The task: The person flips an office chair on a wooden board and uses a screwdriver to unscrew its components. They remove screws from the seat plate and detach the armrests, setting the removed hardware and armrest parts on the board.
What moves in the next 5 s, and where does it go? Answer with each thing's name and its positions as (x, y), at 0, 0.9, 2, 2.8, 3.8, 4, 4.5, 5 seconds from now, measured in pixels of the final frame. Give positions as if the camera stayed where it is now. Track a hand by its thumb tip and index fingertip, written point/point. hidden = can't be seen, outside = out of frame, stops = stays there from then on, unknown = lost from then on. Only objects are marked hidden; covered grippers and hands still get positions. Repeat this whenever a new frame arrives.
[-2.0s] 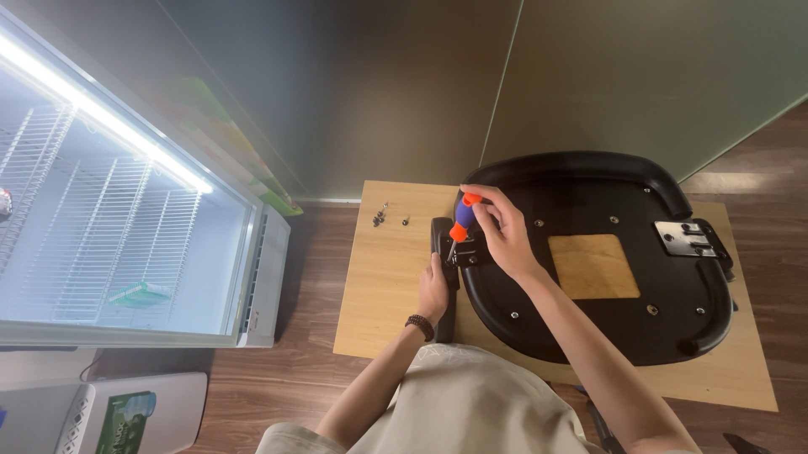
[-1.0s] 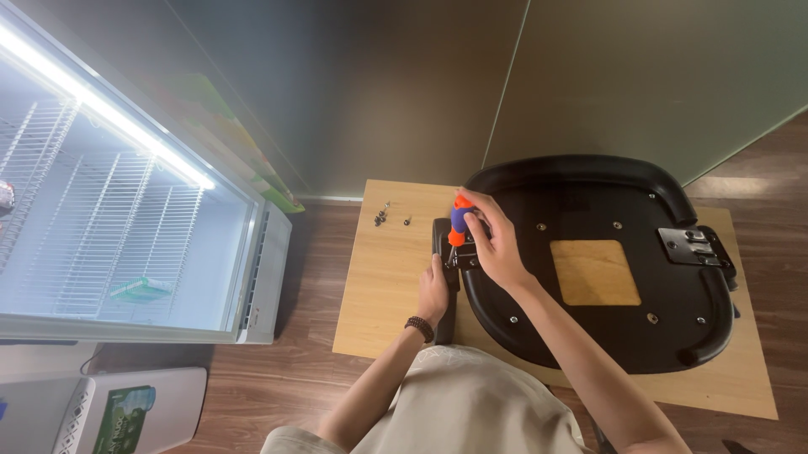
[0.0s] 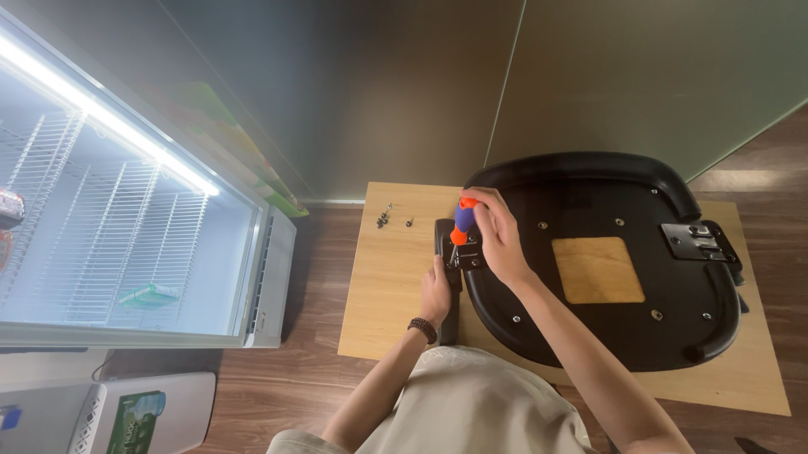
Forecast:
orange and blue screwdriver: (461, 228) (454, 229) (492, 218) (483, 237) (481, 232) (491, 244) (457, 257) (441, 269)
black office chair seat: (600, 260) (600, 260) (600, 260) (600, 260) (600, 260) (600, 260) (600, 260) (584, 274)
black loop armrest: (447, 281) (446, 281) (440, 282) (441, 277) (437, 269) (440, 275) (432, 292) (418, 285)
small dark screw: hidden hidden (445, 258) hidden (400, 230) stops
left hand: (442, 267)/(440, 257) (436, 259)/(433, 245) (452, 269)/(444, 260) (414, 247)/(410, 241) (432, 261)/(439, 269) (432, 257)/(454, 262) (422, 254)/(438, 257) (426, 256)/(435, 269)
right hand: (477, 205)/(462, 194) (464, 218)/(454, 196) (514, 203)/(526, 174) (505, 218)/(514, 193) (496, 218)/(512, 198) (502, 219)/(514, 200) (441, 272)/(445, 233) (451, 292)/(436, 249)

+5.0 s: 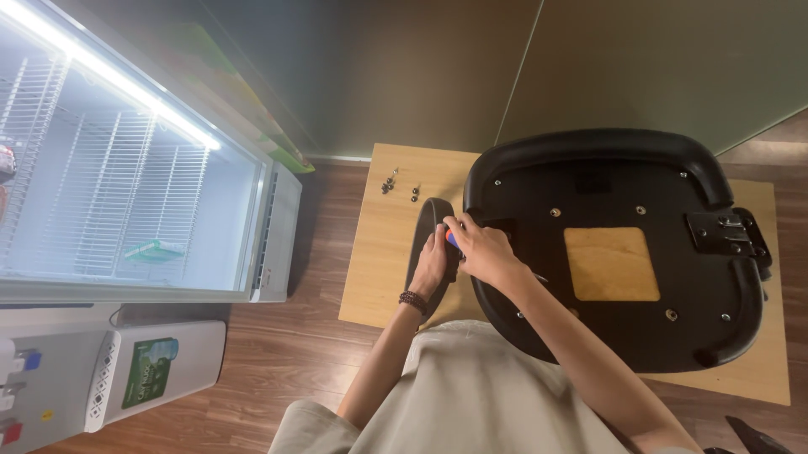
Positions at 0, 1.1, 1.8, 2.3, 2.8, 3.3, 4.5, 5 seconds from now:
orange and blue screwdriver: (454, 240) (446, 239) (447, 239) (449, 241) (450, 239) (451, 239) (749, 226) (748, 241)
black office chair seat: (610, 251) (609, 254) (605, 251) (605, 256) (607, 260) (605, 259) (565, 240) (557, 241)
black loop armrest: (431, 259) (428, 258) (367, 273) (371, 272) (378, 274) (375, 278) (365, 249) (365, 249)
black loop armrest: (757, 245) (757, 245) (757, 245) (757, 245) (757, 245) (757, 245) (732, 261) (728, 241)
left hand: (438, 225)/(447, 238) (434, 230)/(449, 244) (422, 274)/(401, 271) (432, 281)/(405, 268) (440, 280)/(411, 268) (444, 277)/(408, 255) (450, 296)/(450, 272) (440, 296)/(445, 289)
right hand: (464, 263)/(449, 219) (468, 271)/(448, 224) (465, 269)/(450, 231) (464, 273)/(454, 235) (464, 273)/(452, 232) (463, 270)/(452, 229) (707, 225)/(751, 202) (718, 236)/(720, 236)

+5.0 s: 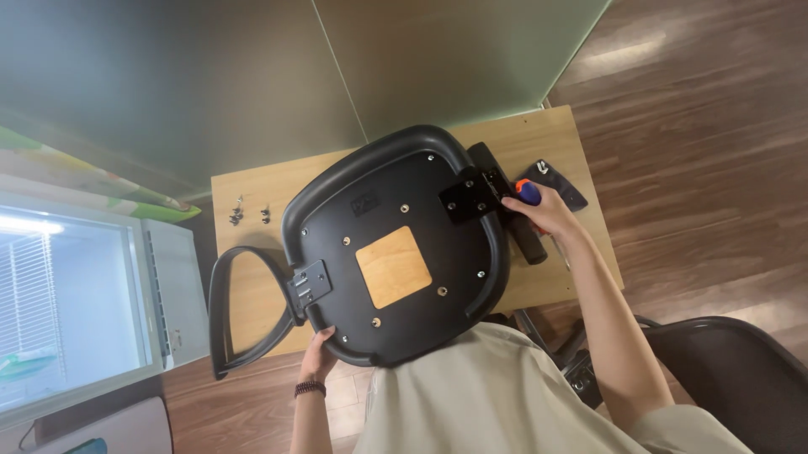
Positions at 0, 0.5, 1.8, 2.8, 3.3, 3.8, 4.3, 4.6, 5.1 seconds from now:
orange and blue screwdriver: (530, 195) (537, 200) (547, 218) (529, 162) (521, 163) (518, 164) (494, 179) stops
black office chair seat: (391, 250) (398, 242) stops
black loop armrest: (509, 206) (519, 197) (515, 211) (527, 231) stops
left hand: (330, 327)/(339, 316) (331, 305)/(338, 299) (334, 287)/(309, 274) (491, 259)/(483, 219) (492, 260)/(484, 219) (492, 259)/(484, 218) (469, 219)/(463, 201) (477, 160)/(492, 134) (484, 184)/(495, 168)
right hand: (505, 201)/(515, 196) (510, 204)/(525, 212) (522, 215)/(538, 228) (530, 155)/(535, 137) (516, 161)/(526, 138) (510, 164)/(524, 140) (485, 191)/(479, 158) (482, 191)/(471, 158) (489, 189)/(466, 163)

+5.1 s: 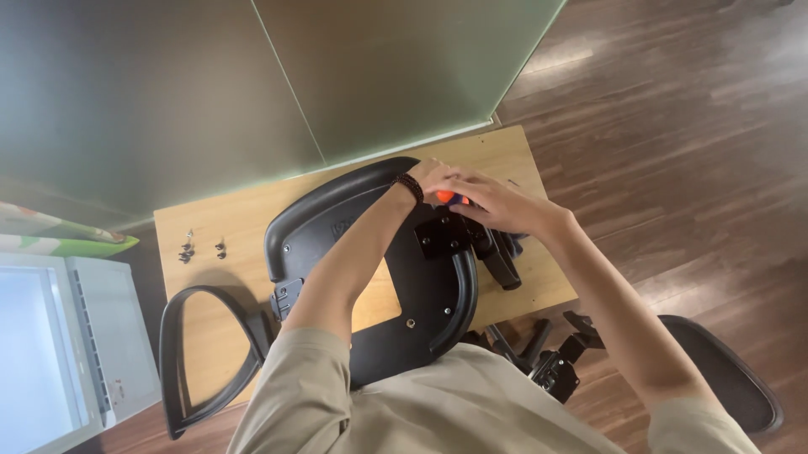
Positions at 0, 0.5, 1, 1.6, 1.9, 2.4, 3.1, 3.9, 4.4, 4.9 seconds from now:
orange and blue screwdriver: (453, 198) (440, 196) (453, 203) (452, 204) (454, 209) (451, 202) (457, 206) (449, 218) (432, 207) (450, 204)
black office chair seat: (370, 269) (368, 273) (372, 262) (366, 259) (366, 255) (367, 256) (368, 255) (367, 256) (364, 257) (358, 254)
left hand: (445, 199)/(455, 183) (448, 194)/(436, 187) (456, 175)/(448, 176) (454, 176)/(451, 173) (459, 174)/(452, 180) (462, 175)/(458, 176) (460, 172)/(451, 176) (464, 173)/(454, 176) (461, 174)/(447, 179) (447, 175)/(436, 180)
right hand: (453, 214)/(427, 189) (442, 197)/(430, 186) (435, 210)/(426, 186) (452, 202)/(429, 186) (445, 210)/(429, 195) (442, 207)/(433, 191) (432, 212)/(430, 191) (421, 224)/(428, 203) (432, 214)/(418, 195) (432, 207)/(429, 195)

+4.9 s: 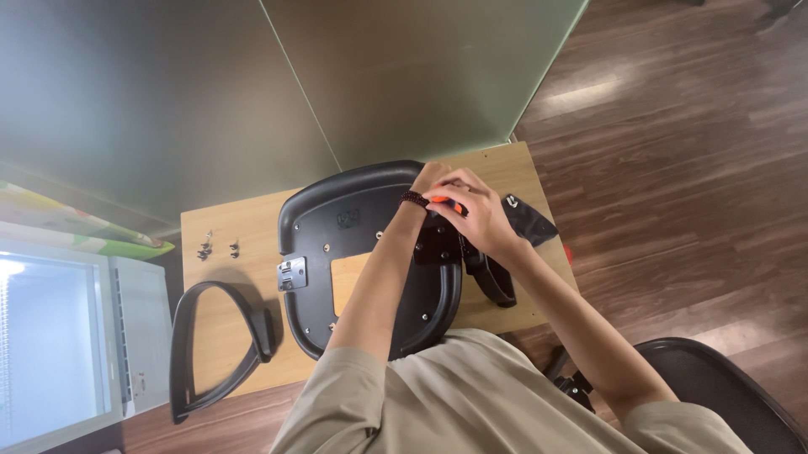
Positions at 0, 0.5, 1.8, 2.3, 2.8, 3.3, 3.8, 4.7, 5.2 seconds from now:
orange and blue screwdriver: (451, 204) (442, 211) (433, 204) (449, 209) (454, 210) (450, 196) (443, 208) (448, 202) (438, 216)
right hand: (433, 206)/(431, 194) (423, 214)/(416, 199) (432, 209)/(421, 189) (429, 209)/(429, 194) (431, 207)/(433, 195) (443, 195)/(437, 178) (428, 209)/(423, 193) (444, 205)/(438, 191) (424, 219)/(419, 199)

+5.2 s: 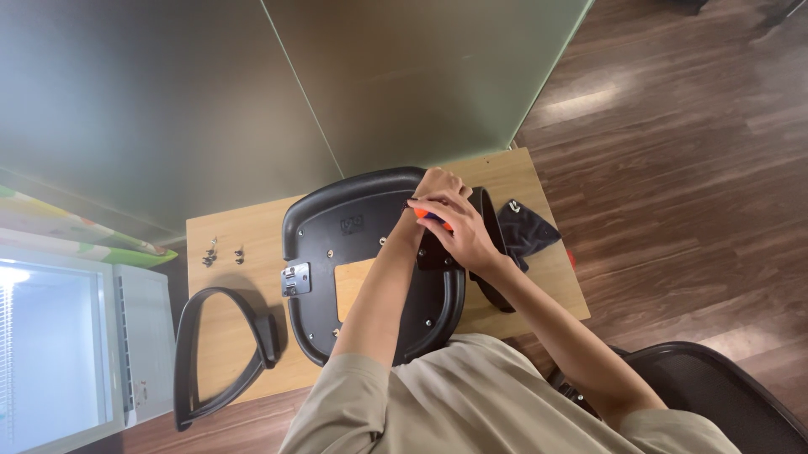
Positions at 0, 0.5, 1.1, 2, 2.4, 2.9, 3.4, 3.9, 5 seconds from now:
orange and blue screwdriver: (434, 219) (443, 215) (442, 219) (451, 214) (437, 211) (430, 225) (437, 216) (445, 216) (448, 213)
left hand: (459, 196)/(446, 202) (459, 197)/(446, 200) (459, 196)/(449, 202) (464, 188)/(467, 191) (464, 196)/(461, 203) (459, 199)/(448, 206) (457, 197)/(447, 201) (459, 199)/(448, 202) (459, 199)/(449, 209)
right hand: (421, 222)/(415, 203) (419, 219)/(422, 202) (436, 216)/(423, 210) (428, 223)/(427, 205) (423, 223)/(409, 204) (419, 230)/(409, 218) (423, 223)/(417, 208) (423, 225)/(428, 211) (433, 211)/(425, 201)

